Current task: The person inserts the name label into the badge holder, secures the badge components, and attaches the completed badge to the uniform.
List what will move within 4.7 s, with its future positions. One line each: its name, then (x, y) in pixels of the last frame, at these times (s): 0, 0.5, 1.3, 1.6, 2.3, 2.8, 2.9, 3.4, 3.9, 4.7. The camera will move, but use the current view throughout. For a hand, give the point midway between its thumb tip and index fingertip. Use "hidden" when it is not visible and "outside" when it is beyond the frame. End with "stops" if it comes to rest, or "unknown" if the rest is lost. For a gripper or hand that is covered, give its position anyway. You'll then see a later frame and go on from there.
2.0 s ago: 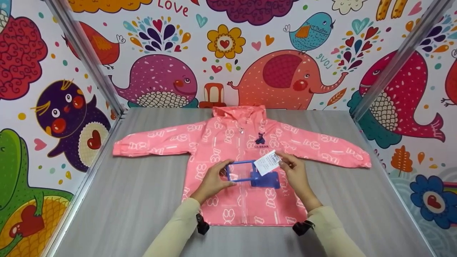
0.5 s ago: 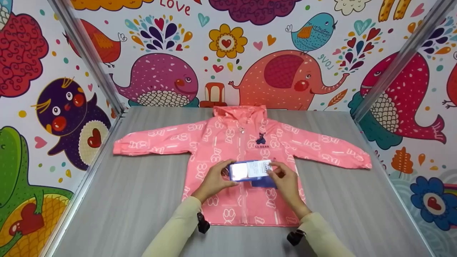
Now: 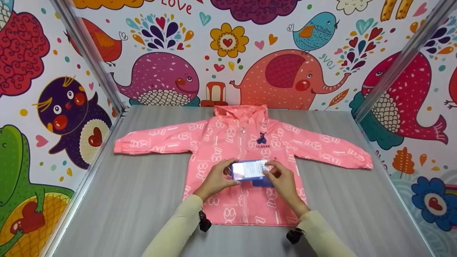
white name label: (255, 169) (252, 169) (250, 171) (250, 171) (248, 171) (242, 170) stops
right hand: (264, 171) (262, 172) (262, 172) (262, 173) (268, 169) (273, 171) (273, 173) (273, 181) stops

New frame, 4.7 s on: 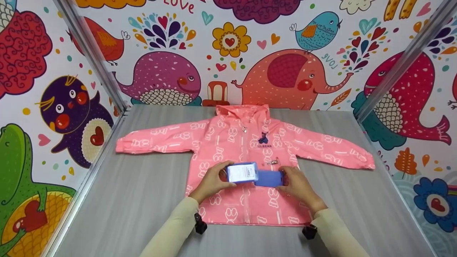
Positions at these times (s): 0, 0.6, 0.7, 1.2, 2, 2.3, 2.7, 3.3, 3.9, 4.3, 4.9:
blue badge back cover: (268, 178) (270, 179) (270, 179) (275, 167) (269, 170) (269, 170) (268, 170) (268, 172) (263, 173) (257, 173) (254, 174)
right hand: (277, 182) (278, 183) (278, 182) (284, 173) (279, 173) (278, 173) (278, 174) (277, 175) (273, 175) (267, 177) (264, 177)

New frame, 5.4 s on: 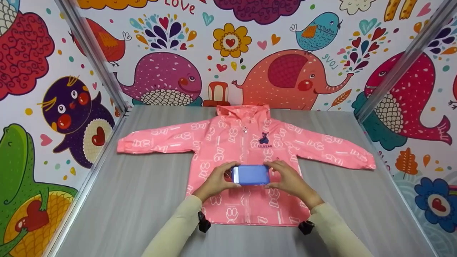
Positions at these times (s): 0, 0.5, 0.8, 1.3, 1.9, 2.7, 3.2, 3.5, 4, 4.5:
right hand: (264, 178) (265, 177) (263, 177) (261, 177) (262, 174) (264, 169) (266, 168) (265, 168) (265, 166) (261, 170)

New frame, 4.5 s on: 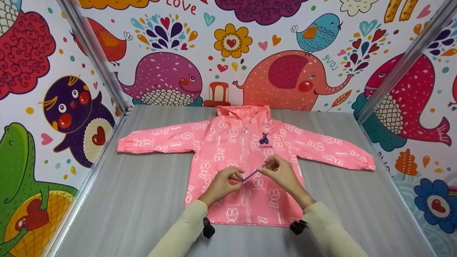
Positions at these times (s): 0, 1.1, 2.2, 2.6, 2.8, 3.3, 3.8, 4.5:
white name label: hidden (250, 173) (251, 181) stops
metal badge clip: hidden hidden hidden hidden (272, 163) (273, 163) (267, 150) (256, 157)
left hand: (243, 184) (245, 182) (245, 171) stops
right hand: (261, 170) (261, 169) (260, 171) (266, 160) (274, 155) (276, 164) (267, 148) (255, 153)

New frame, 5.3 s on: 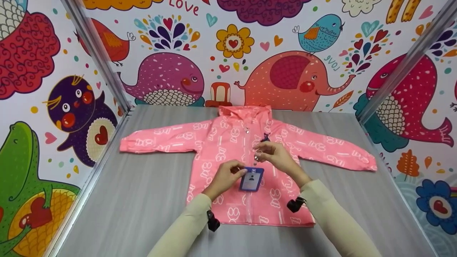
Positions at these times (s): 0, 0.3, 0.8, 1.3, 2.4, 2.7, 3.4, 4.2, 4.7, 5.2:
blue badge holder frame: (251, 179) (251, 177) (251, 174) (250, 174) (249, 177) (249, 177) (247, 181) (251, 182) (258, 175) (263, 166)
white name label: (251, 181) (250, 178) (250, 176) (250, 176) (248, 179) (248, 179) (246, 182) (251, 183) (257, 176) (263, 168)
metal badge clip: (256, 158) (256, 158) (255, 158) (255, 158) (252, 159) (252, 159) (251, 159) (252, 160) (261, 152) (264, 144)
left hand: (247, 172) (246, 172) (250, 173) (252, 172) (253, 171) (252, 170) (250, 171) (254, 169) (262, 161) (265, 152)
right hand: (255, 155) (254, 154) (253, 154) (253, 154) (251, 157) (251, 158) (250, 159) (251, 157) (261, 148) (265, 140)

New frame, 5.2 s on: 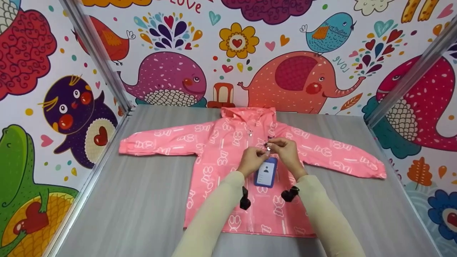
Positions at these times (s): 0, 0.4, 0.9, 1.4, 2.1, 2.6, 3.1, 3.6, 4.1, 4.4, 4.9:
blue badge holder frame: (266, 172) (268, 165) (271, 163) (273, 166) stops
white name label: (266, 173) (268, 166) (271, 165) (273, 168) stops
metal badge clip: (268, 148) (269, 143) (274, 141) (278, 145) (274, 147) stops
left hand: (269, 157) (269, 151) (270, 148) (269, 143) stops
right hand: (268, 145) (269, 139) (279, 138) (280, 143) (277, 144) stops

